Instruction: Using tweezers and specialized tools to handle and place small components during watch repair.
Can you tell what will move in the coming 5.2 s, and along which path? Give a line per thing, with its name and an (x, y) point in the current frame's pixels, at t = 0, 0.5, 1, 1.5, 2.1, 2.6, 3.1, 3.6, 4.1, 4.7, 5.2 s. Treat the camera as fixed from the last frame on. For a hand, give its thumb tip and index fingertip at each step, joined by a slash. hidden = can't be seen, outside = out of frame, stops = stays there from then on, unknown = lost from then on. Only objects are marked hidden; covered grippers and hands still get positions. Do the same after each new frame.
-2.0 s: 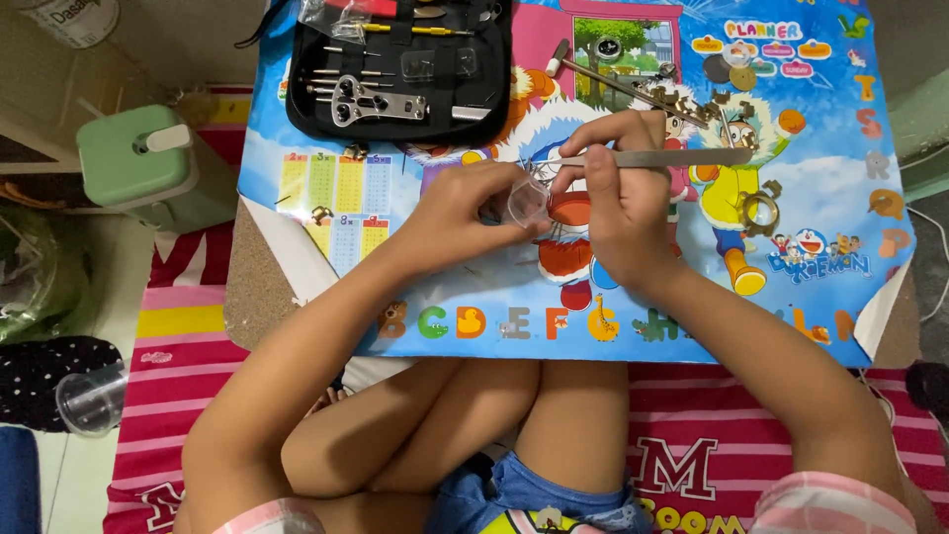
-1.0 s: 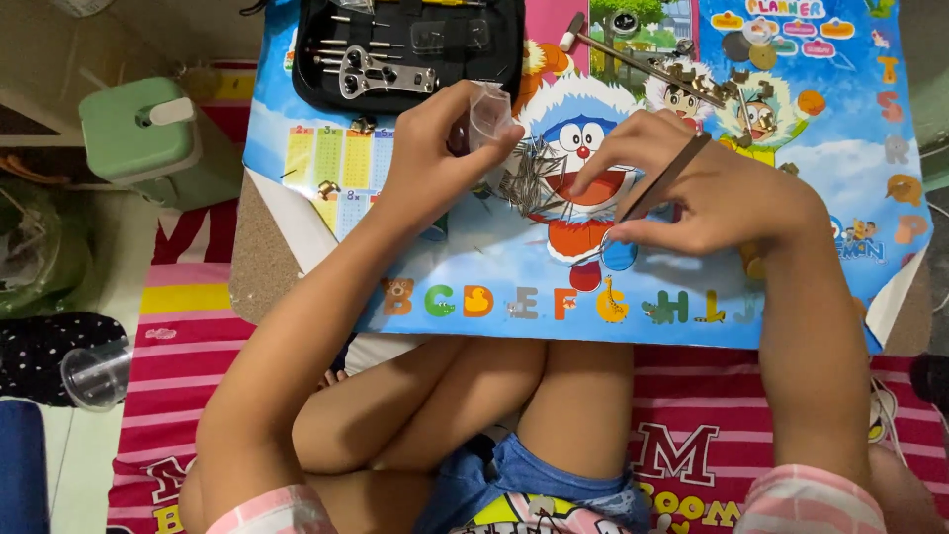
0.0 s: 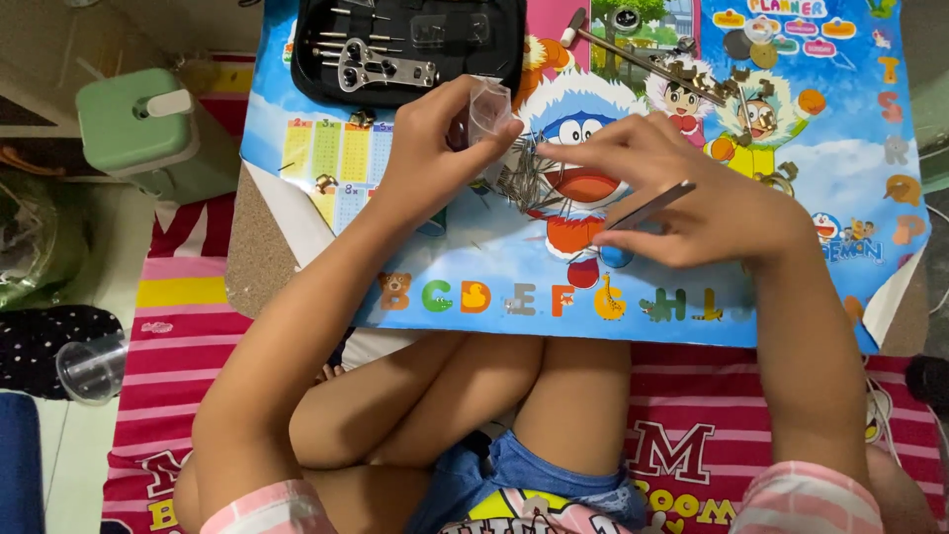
metal tweezers: (641, 214) (713, 129) (663, 172) (628, 216) (684, 182) (665, 170) (672, 170) (550, 243) (548, 246) (632, 181) (557, 212)
small clear plastic tube: (485, 114) (519, 160) (510, 146) (509, 146) (504, 145) (527, 181) (488, 128) (413, 70) (451, 96) (512, 158) (451, 88)
left hand: (519, 131)/(505, 111) (542, 184)/(532, 148) (535, 173)/(532, 139) (533, 170)/(528, 140) (532, 166)/(526, 145) (544, 200)/(532, 161) (518, 145)/(505, 121) (448, 71)/(427, 59) (480, 107)/(458, 90) (528, 166)/(510, 141) (478, 96)/(460, 91)
right hand: (607, 244)/(552, 165) (632, 116)/(623, 161) (613, 210)/(598, 191) (606, 248)/(605, 250) (626, 226)/(620, 226) (592, 169)/(583, 198) (604, 144)/(590, 86) (503, 250)/(507, 248) (503, 243)/(503, 246) (582, 164)/(566, 168) (508, 209)/(516, 199)

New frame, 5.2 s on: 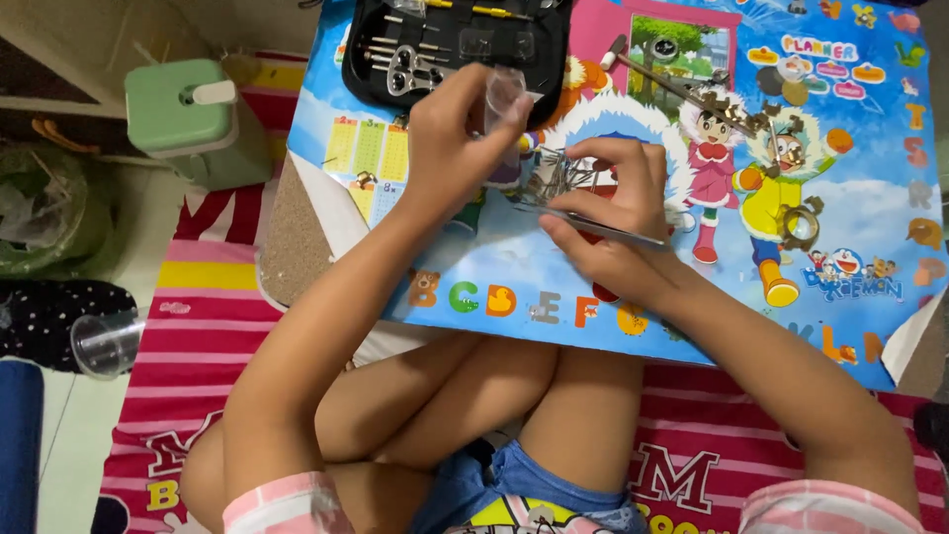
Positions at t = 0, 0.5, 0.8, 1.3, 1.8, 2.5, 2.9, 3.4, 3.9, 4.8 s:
metal tweezers: (593, 227) (586, 227) (584, 234) (691, 206) (696, 189) (580, 220) (583, 262) (582, 261) (577, 264) (626, 214)
small clear plastic tube: (504, 101) (491, 94) (500, 100) (544, 145) (547, 161) (531, 120) (527, 120) stops
left hand: (530, 110)/(512, 104) (521, 100)/(502, 103) (527, 107)/(508, 105) (575, 162)/(553, 145) (567, 176)/(554, 156) (553, 137)/(525, 141) (551, 131)/(527, 137) stops
right hand: (546, 220)/(554, 212) (540, 221)/(552, 222) (542, 221)/(543, 224) (636, 177)/(614, 204) (658, 156)/(620, 188) (549, 250)/(592, 261) (546, 263)/(557, 258) (534, 271)/(560, 277) (550, 269)/(545, 268) (584, 222)/(587, 226)

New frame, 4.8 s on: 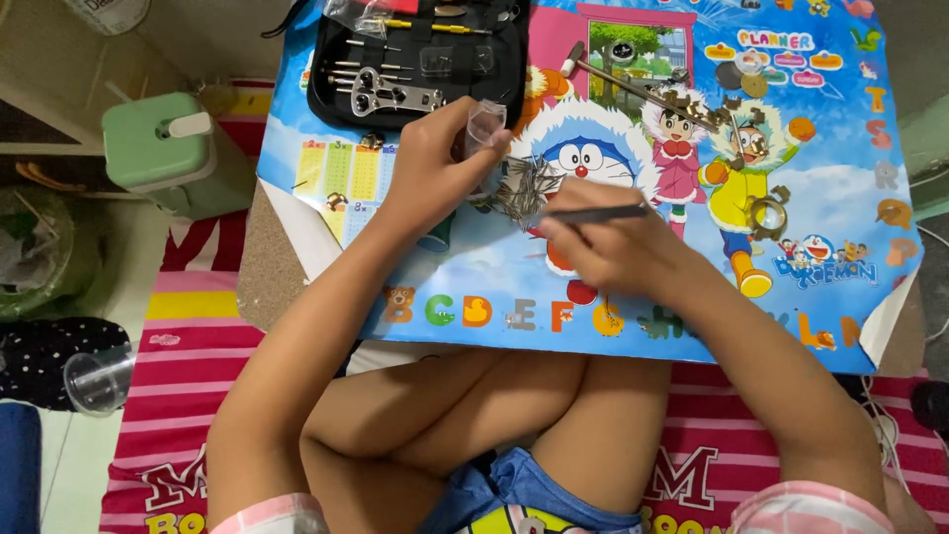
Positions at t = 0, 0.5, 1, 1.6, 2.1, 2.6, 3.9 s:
metal tweezers: (587, 215) (549, 197) (547, 193) (552, 190) (618, 157) (654, 161) (563, 194)
small clear plastic tube: (483, 126) (484, 128) (485, 130) (486, 128) (485, 130) (513, 157) (487, 133)
left hand: (509, 139)/(494, 142) (513, 142)/(493, 146) (514, 141)/(493, 145) (512, 136)/(500, 135) (512, 136)/(501, 134) (538, 173)/(520, 155) (517, 149)/(506, 134)
right hand: (548, 225)/(552, 229) (530, 209)/(536, 208) (524, 208)/(530, 214) (527, 191)/(526, 215) (577, 159)/(569, 185) (611, 151)/(582, 174) (537, 203)/(545, 205)

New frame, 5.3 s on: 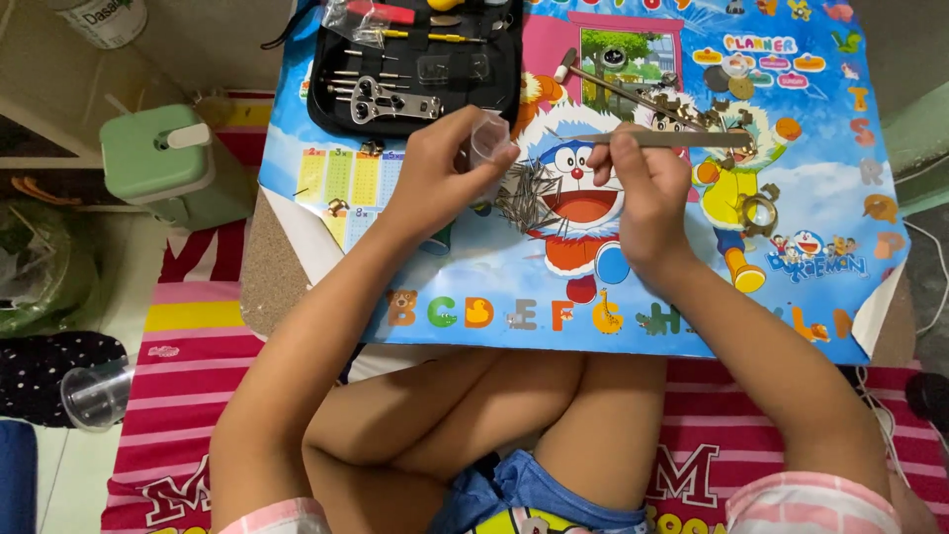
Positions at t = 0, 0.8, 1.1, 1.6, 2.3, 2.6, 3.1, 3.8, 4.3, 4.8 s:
metal tweezers: (655, 139) (642, 143) (748, 50) outside outside outside outside (633, 200) (598, 217) (604, 206)
small clear plastic tube: (488, 141) (497, 155) (498, 148) (505, 147) (505, 155) (505, 162) (505, 163) (477, 146) stops
right hand: (623, 139)/(591, 166) (611, 131)/(591, 163) (722, 54)/(711, 34) outside outside outside outside (593, 174)/(585, 148) (574, 213)/(563, 214) (587, 207)/(571, 212)

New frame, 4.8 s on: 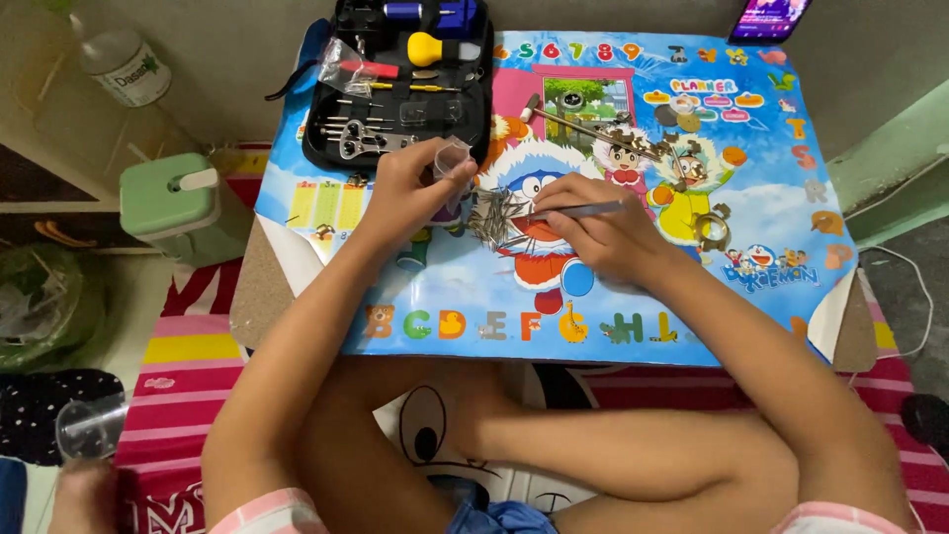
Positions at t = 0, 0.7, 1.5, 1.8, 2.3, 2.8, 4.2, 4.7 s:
metal tweezers: (568, 212) (575, 211) (598, 200) (609, 191) (587, 179) (577, 186) (597, 207) (576, 219)
small clear plastic tube: (449, 160) (450, 164) (442, 171) (458, 188) (471, 204) (469, 201) (476, 208) (469, 202)
left hand: (476, 167)/(469, 168) (476, 173)/(465, 173) (469, 175)/(463, 170) (486, 197)/(476, 187) (494, 215)/(484, 202) (495, 210)/(483, 201) (496, 220)/(485, 213) (493, 207)/(480, 204)
right hand: (552, 212)/(541, 220) (557, 208)/(532, 205) (567, 208)/(549, 218) (581, 186)/(556, 193) (553, 172)/(525, 180) (547, 189)/(554, 200) (549, 195)/(530, 188) (547, 231)/(544, 242)

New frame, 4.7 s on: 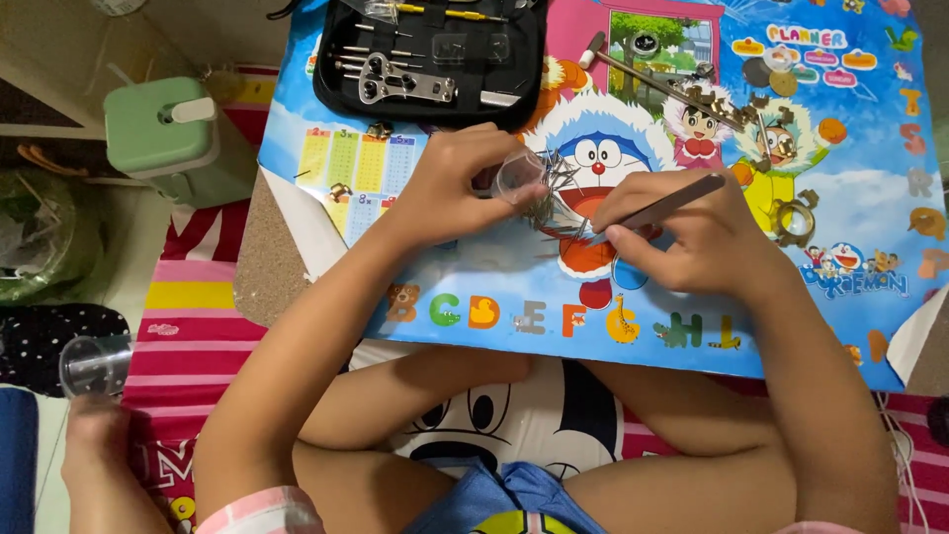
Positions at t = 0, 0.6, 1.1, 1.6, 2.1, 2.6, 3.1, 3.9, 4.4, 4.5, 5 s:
metal tweezers: (649, 212) (635, 219) (630, 220) (629, 217) (620, 232) (624, 221) (624, 214) (626, 194) (663, 170) (682, 165) (668, 176)
small clear plastic tube: (517, 179) (517, 182) (521, 185) (522, 190) (522, 195) (522, 196) (522, 194) (521, 195) (522, 196) (523, 197) (528, 206)
left hand: (547, 189)/(530, 183) (547, 191)/(528, 185) (547, 198)/(532, 187) (550, 202)/(535, 193) (546, 206)/(533, 197) (548, 210)/(533, 201) (541, 213)/(531, 188) (540, 213)/(527, 190) (542, 214)/(531, 190) (541, 214)/(531, 189) (544, 230)/(532, 204)
right hand: (611, 224)/(603, 234) (604, 238)/(590, 240) (600, 237)/(584, 235) (597, 232)/(585, 230) (588, 239)/(581, 233) (588, 226)/(582, 228) (594, 225)/(581, 218) (595, 216)/(589, 217) (616, 193)/(602, 192) (630, 180)/(613, 182) (616, 179)/(595, 181)

